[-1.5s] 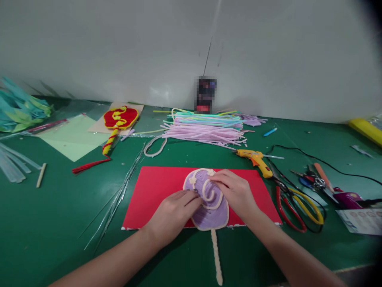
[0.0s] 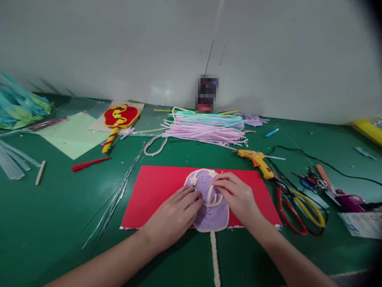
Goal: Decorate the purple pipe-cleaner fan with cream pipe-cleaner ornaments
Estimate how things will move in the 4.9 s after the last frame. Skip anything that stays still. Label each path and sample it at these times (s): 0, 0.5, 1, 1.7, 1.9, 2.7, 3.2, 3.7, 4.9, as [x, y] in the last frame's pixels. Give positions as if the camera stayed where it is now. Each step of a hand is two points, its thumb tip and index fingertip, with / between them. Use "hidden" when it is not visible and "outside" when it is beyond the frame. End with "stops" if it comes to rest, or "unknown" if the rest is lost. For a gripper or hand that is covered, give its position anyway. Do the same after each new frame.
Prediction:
curled cream pipe-cleaner ornament: [214, 196] [212, 194] [212, 193] [207, 194] [206, 193] [208, 195] [211, 196] stops
left hand: [196, 212]/[205, 203] [196, 213]/[205, 203] [195, 211]/[204, 201] [197, 209]/[206, 198] [197, 208]/[204, 200] [195, 207]/[205, 195] [195, 207]/[205, 200] [195, 208]/[205, 200] [196, 208]/[205, 197]
right hand: [219, 186]/[210, 185] [216, 183]/[207, 182] [215, 182]/[206, 181] [205, 187]/[199, 186] [207, 195]/[203, 191] [214, 217]/[213, 215] [216, 187]/[215, 183] [219, 190]/[215, 181] [219, 183]/[207, 183]

